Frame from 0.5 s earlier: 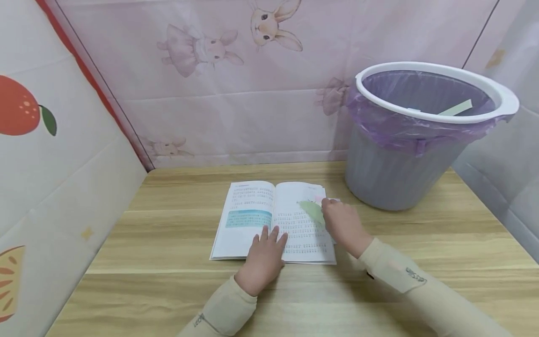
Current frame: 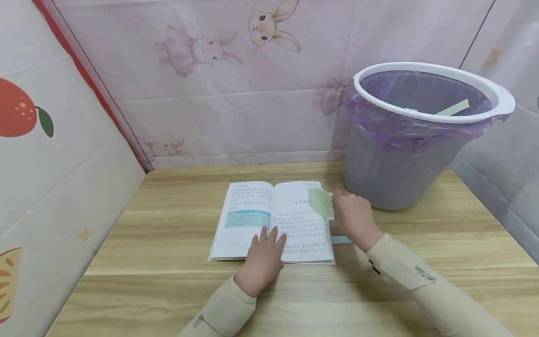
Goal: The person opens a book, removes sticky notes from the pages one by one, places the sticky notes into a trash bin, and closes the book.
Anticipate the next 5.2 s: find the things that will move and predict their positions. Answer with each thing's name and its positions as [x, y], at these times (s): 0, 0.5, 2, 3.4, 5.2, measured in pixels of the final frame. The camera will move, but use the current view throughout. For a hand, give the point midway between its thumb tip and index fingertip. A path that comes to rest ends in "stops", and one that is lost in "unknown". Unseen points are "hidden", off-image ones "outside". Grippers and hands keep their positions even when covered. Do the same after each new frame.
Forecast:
green square sticky note: [322, 203] [331, 187] hidden hidden hidden
right hand: [333, 203] [339, 186] [340, 198] [324, 196] [387, 140]

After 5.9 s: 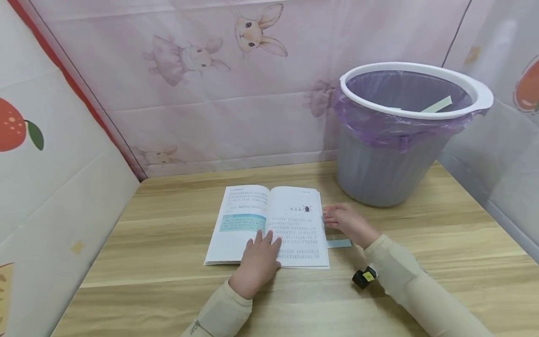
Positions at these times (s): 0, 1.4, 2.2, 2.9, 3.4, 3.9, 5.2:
right hand: [320, 212] [320, 210] [315, 212] [307, 216] [302, 229] [303, 254] [308, 251]

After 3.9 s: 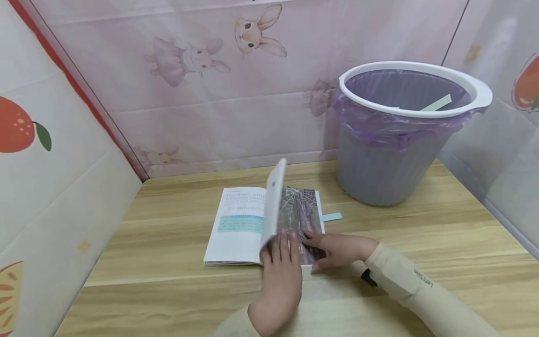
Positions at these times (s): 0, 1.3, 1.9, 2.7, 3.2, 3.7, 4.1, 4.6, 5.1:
left hand: [292, 248] [278, 248] [278, 247] [278, 246] [306, 262] [301, 265] [282, 249] [269, 245] [271, 245]
right hand: [303, 253] [308, 249] [319, 214] [314, 213] [313, 223] [308, 218] [305, 226] [305, 231] [315, 229]

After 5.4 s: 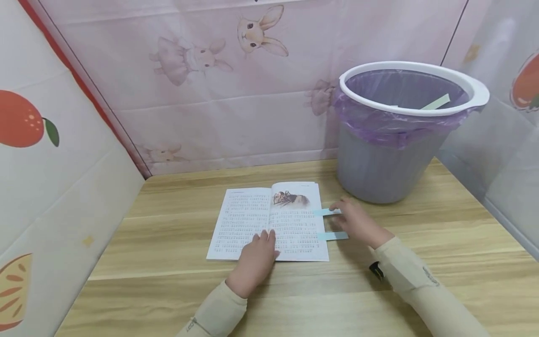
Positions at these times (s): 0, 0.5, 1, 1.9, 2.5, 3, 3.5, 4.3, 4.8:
light blue sticky strip: [328, 212] [319, 212] [320, 214] [319, 208] [364, 135] [419, 86] [421, 98] hidden hidden
right hand: [326, 216] [319, 212] [319, 212] [321, 205] [373, 135] [428, 84] [426, 95] [332, 226] [326, 238]

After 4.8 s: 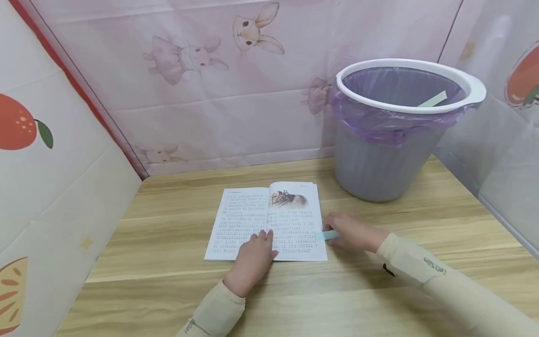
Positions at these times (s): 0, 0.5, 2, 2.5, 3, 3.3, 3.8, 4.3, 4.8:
green paperback book: [267, 223] [267, 223] [267, 223] [267, 223] [267, 223] [268, 222] [269, 221] [266, 219] [249, 215]
light blue sticky strip: [328, 235] [321, 235] [346, 161] [424, 84] hidden hidden hidden hidden hidden
left hand: [270, 242] [270, 242] [270, 242] [270, 243] [271, 243] [271, 242] [278, 243] [315, 267] [276, 242]
right hand: [324, 238] [321, 234] [349, 162] [429, 78] unknown

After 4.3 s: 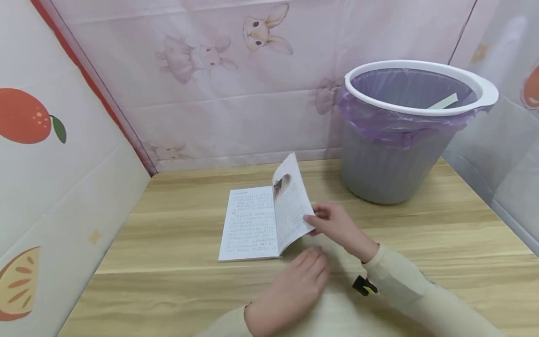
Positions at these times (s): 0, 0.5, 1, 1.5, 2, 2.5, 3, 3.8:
green paperback book: [271, 217] [254, 213] [251, 222] [251, 222] [249, 221] [249, 197] [287, 194] [301, 221]
left hand: [318, 267] [280, 241] [274, 238] [276, 229] [276, 233] [240, 195] [253, 194] [281, 235]
right hand: [299, 217] [292, 214] [308, 215] [307, 221] [305, 225] [305, 224] [306, 213] [318, 227]

